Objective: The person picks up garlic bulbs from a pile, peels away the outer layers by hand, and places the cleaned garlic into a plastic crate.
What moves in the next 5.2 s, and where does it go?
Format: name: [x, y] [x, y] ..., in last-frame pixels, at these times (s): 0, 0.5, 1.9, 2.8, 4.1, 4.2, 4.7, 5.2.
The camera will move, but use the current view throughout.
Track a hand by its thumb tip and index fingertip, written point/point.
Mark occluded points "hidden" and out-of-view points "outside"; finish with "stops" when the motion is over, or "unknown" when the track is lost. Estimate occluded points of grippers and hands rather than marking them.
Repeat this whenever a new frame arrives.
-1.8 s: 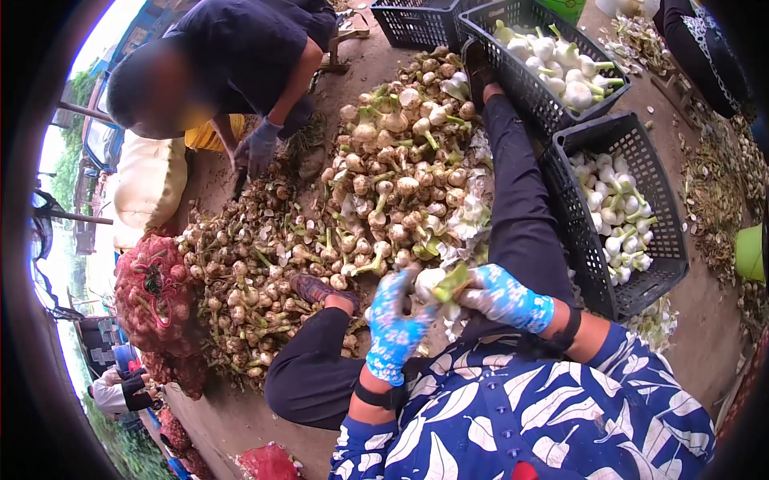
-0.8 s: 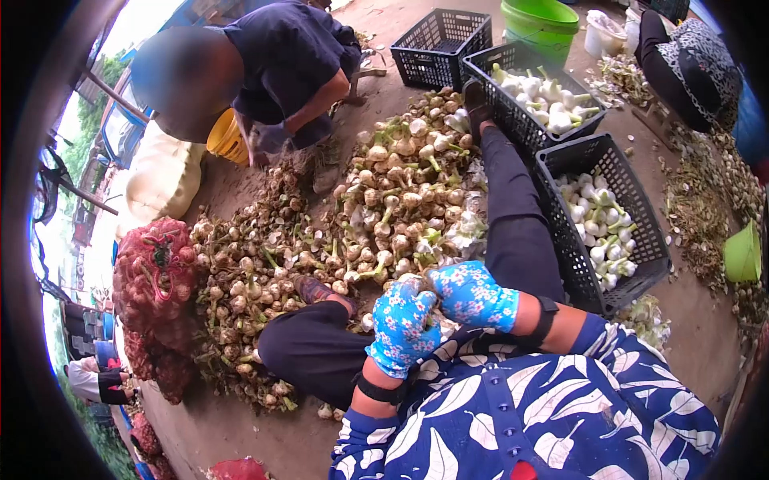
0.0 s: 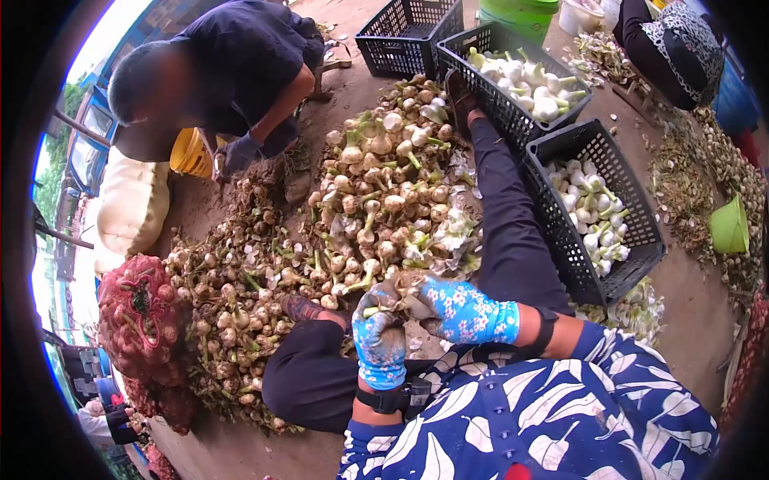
garlic bulb with green stalk: [412, 305] [434, 277] hidden hidden hidden hidden hidden hidden
garlic bulb with green stalk: hidden hidden [423, 245] [448, 278] [386, 273] [358, 262] [411, 259] [407, 250]
left hand: [382, 315]/[381, 298] [410, 280]/[412, 270] [407, 222]/[433, 225] [449, 300]/[451, 253] [349, 265]/[362, 257] [334, 263]/[349, 253] [382, 265]/[389, 261] [402, 231]/[402, 222]
right hand: [426, 324]/[410, 286] [455, 287]/[435, 264] [434, 243]/[423, 225] [462, 277]/[449, 274] [485, 283]/[479, 282] [525, 288]/[509, 298] [435, 249]/[437, 243] [455, 199]/[445, 166]

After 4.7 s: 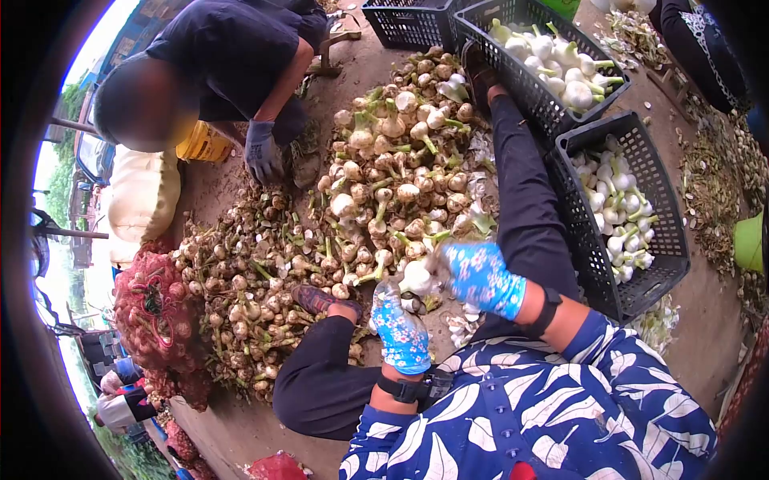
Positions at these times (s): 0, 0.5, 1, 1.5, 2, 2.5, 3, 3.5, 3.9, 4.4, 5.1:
garlic bulb with green stalk: hidden hidden hidden hidden [482, 217] [433, 305] [440, 323] [435, 322] [453, 294] [462, 328] [451, 318]
left hand: [386, 283]/[394, 277] [409, 246]/[410, 233] [512, 235]/[509, 227] [505, 231]/[505, 220] [481, 223]/[476, 211] [431, 298]/[417, 275] [456, 339]/[432, 297] [420, 311]/[438, 282] [429, 310]/[423, 285] [442, 337]/[443, 328] [447, 345]/[460, 332]
right hand: [444, 267]/[447, 260] [470, 216]/[460, 176] [526, 199]/[515, 185] [523, 228]/[515, 211] [514, 201]/[505, 188] [459, 312]/[439, 285] [450, 323]/[449, 308] [469, 313]/[457, 322] [477, 308]/[475, 317] [490, 281]/[492, 271] [474, 287]/[478, 281]

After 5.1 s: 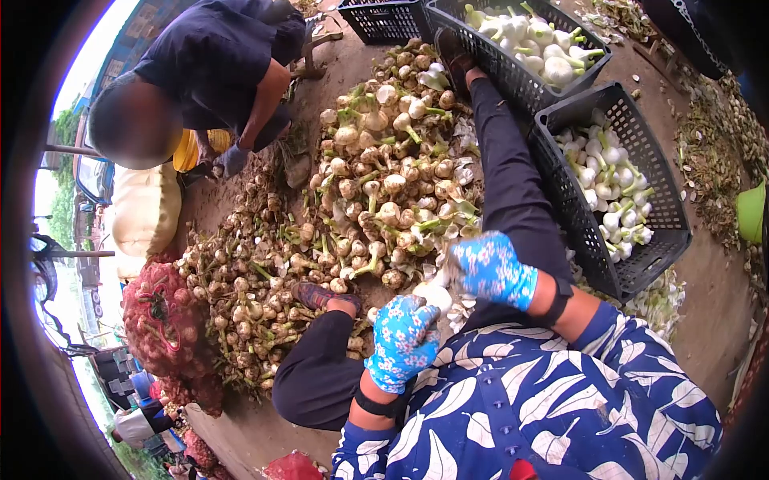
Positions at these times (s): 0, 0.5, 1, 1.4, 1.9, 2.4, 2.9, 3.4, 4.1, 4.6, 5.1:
garlic bulb with green stalk: [431, 300] [415, 302] [599, 153] hidden hidden hidden hidden hidden hidden hidden hidden
garlic bulb with green stalk: hidden hidden hidden [386, 210] [425, 303] [428, 299] [425, 282] [421, 306] [397, 222] [358, 171] [429, 109]
left hand: [428, 328]/[437, 314] [385, 321]/[389, 315] [410, 182]/[377, 150] [394, 216]/[382, 203] [446, 311]/[426, 267] [454, 306]/[429, 249] [443, 265]/[435, 264] [387, 286]/[397, 286] [382, 218]/[395, 213] [351, 140]/[360, 145] [435, 74]/[440, 77]
right hand: [455, 269]/[459, 263] [447, 299]/[419, 267] [456, 282]/[440, 273] [460, 241]/[453, 231] [432, 280]/[447, 288] [459, 281]/[445, 273] [454, 294]/[458, 286] [451, 282]/[456, 271] [417, 233]/[420, 213] [486, 256]/[472, 241] [580, 150]/[579, 149]

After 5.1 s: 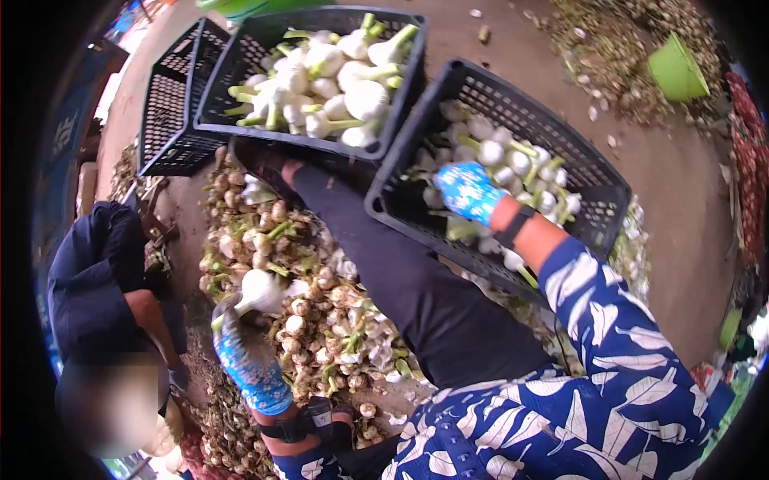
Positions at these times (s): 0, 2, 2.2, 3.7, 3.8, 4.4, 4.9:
garlic bulb with thick green stalk: hidden hidden hidden [334, 309] [338, 309] [317, 343] [317, 406]
left hand: [224, 311]/[232, 295] [329, 368]/[330, 362] [327, 370]/[324, 360] [321, 414]/[323, 404] [319, 395]/[322, 386] [315, 377]/[311, 362] [333, 408]/[296, 403]
right hand: [445, 189]/[443, 186] [243, 100]/[240, 73] [204, 88]/[207, 85] [339, 315]/[333, 297] [344, 313]/[344, 297] [327, 348]/[308, 333] [317, 402]/[320, 392]

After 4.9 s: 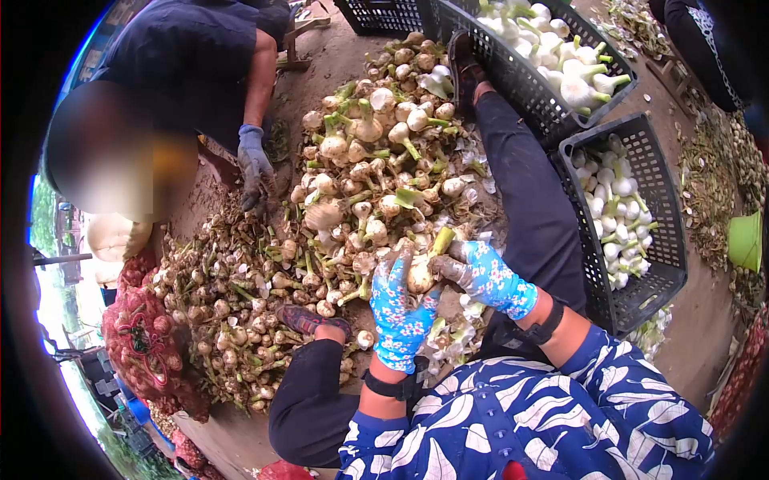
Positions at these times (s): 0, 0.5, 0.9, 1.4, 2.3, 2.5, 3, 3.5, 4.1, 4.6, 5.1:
garlic bulb with thick green stalk: [422, 272] [447, 310] [467, 317] [462, 336] [401, 274] [438, 276] hidden hidden hidden hidden hidden
garlic bulb with green stalk: hidden hidden hidden hidden hidden hidden hidden [391, 274] [416, 317] [417, 302] [419, 328]
left hand: [433, 286]/[410, 252] [455, 326]/[440, 290] [429, 328]/[421, 306] [448, 320]/[443, 319] [364, 289]/[379, 277] [396, 283]/[408, 274] [408, 209]/[411, 199] [415, 281]/[394, 257] [428, 354]/[426, 308] [453, 337]/[408, 304] [427, 360]/[423, 317]
right hand: [436, 264]/[432, 261] [461, 303]/[457, 301] [496, 321]/[475, 314] [472, 312]/[468, 296] [497, 310]/[495, 276] [465, 278]/[470, 264] [442, 196]/[447, 186] [460, 299]/[447, 280] [480, 333]/[469, 340] [452, 326]/[444, 313] [467, 345]/[452, 338]

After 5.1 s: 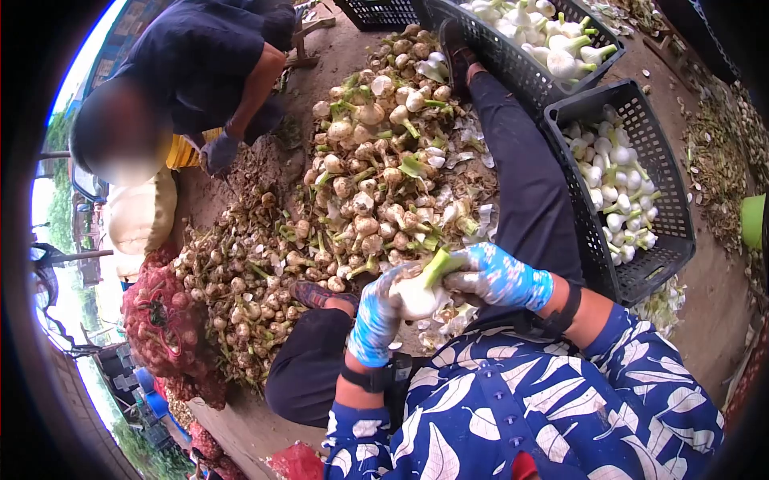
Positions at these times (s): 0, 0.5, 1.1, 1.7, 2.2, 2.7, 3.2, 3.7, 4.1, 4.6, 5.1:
garlic bulb with green stalk: [419, 295] [427, 289] [346, 249] outside outside outside outside outside outside outside hidden
garlic bulb with green stalk: hidden hidden hidden hidden [386, 219] [427, 309] [409, 362] [377, 325] [411, 317] [420, 310] [405, 311]
left hand: [406, 299]/[409, 267] [427, 270]/[423, 270] [310, 259]/[330, 245] [322, 182]/[334, 157] [394, 226]/[372, 204] [445, 320]/[415, 292] [444, 381]/[393, 334] [401, 330]/[359, 300] [437, 329]/[390, 293] [452, 323]/[406, 284] [361, 287]/[417, 292]
right hand: [445, 286]/[432, 281] [454, 299]/[452, 290] [504, 313]/[483, 310] [397, 184]/[392, 181] [409, 232]/[389, 210] [441, 294]/[442, 292] [444, 350]/[428, 339] [449, 293]/[430, 289] [429, 316]/[419, 301] [442, 306]/[432, 295] [439, 315]/[426, 302]

